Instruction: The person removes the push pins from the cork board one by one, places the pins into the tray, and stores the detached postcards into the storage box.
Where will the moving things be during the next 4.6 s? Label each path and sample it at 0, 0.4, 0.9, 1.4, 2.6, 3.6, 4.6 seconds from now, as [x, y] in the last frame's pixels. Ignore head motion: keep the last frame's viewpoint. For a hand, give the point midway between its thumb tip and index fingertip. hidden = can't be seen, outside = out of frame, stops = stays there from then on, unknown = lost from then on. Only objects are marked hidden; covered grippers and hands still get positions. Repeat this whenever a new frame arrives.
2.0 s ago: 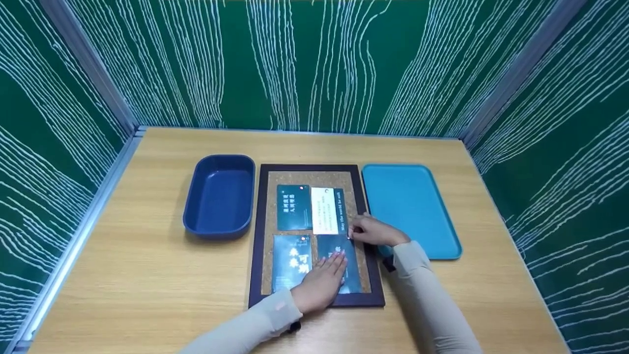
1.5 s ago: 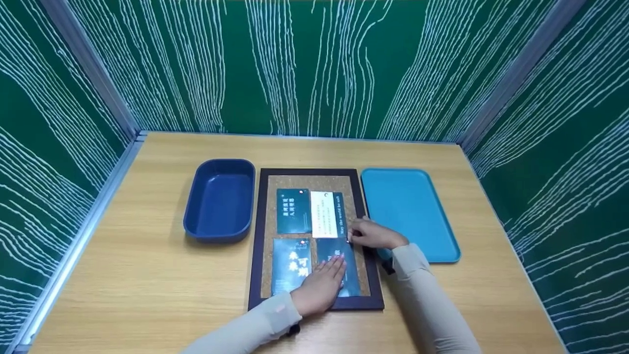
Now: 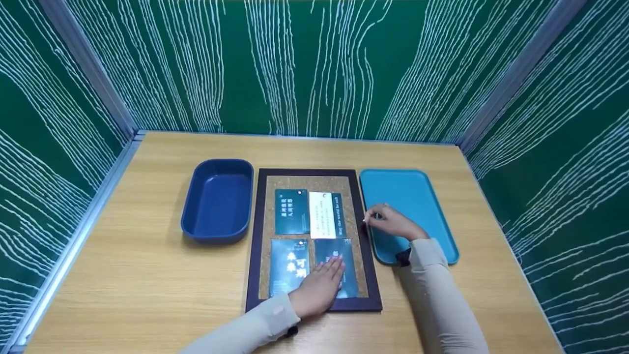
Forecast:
small metal push pin: [365, 220] [374, 215] [382, 209] [390, 204] [401, 206] [401, 212] [401, 213]
right hand: [378, 219] [388, 213] [396, 208] [404, 203] [415, 205] stops

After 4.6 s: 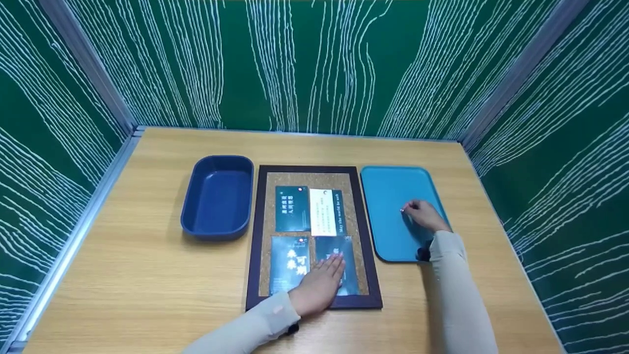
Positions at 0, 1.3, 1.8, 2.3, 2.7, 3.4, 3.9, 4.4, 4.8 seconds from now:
right hand: [416, 207] [379, 209] [371, 220] [367, 227] [366, 230] stops

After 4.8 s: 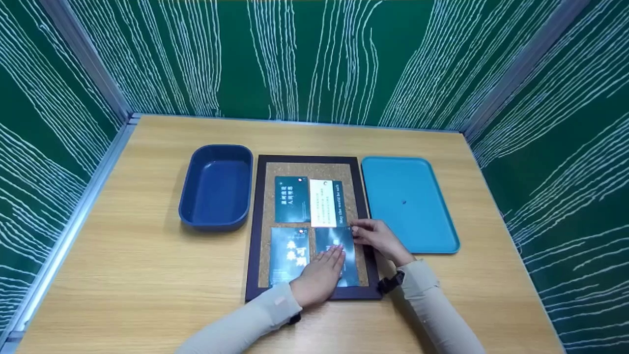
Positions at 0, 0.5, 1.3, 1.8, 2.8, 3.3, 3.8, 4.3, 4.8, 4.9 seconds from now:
right hand: [366, 224] [364, 230] [365, 238] stops

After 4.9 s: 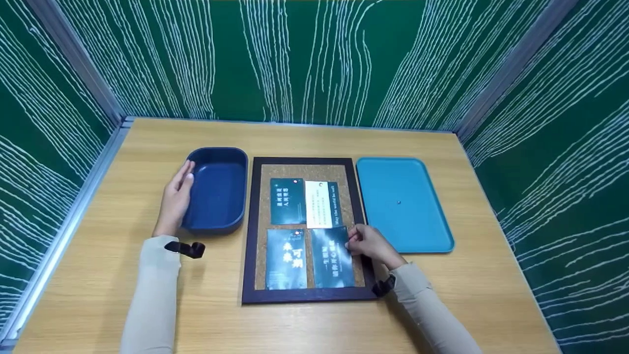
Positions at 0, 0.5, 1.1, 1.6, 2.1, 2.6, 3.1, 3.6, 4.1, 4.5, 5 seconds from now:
dark teal postcard with two lines of white text: [333, 257] [332, 257] [332, 257] [333, 257] [333, 258] [333, 257] [333, 257] [334, 253] [332, 237] [326, 222] [308, 199]
left hand: [202, 165] [184, 173] [189, 185] [190, 190] [190, 196] [191, 197] unknown
right hand: [360, 241] [360, 241] [360, 241] [360, 241] [360, 241] [360, 241] [361, 240] [361, 236] [362, 220] [357, 205] [340, 184]

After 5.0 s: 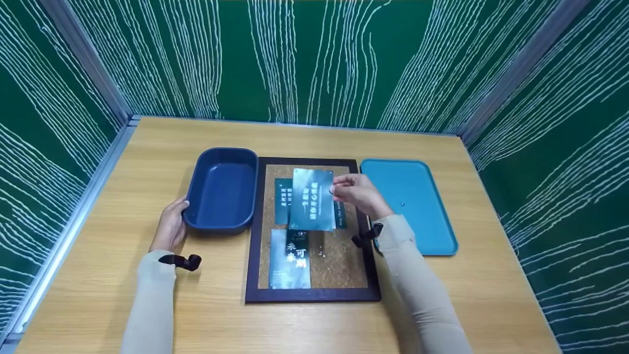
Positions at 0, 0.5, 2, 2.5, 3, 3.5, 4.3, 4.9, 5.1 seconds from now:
dark teal postcard with two lines of white text: [313, 200] [288, 182] [230, 186] [225, 193] [229, 199] [223, 203] stops
right hand: [344, 185] [323, 168] [265, 174] [256, 179] [254, 183] [255, 183] [258, 180] [263, 180] [267, 180]

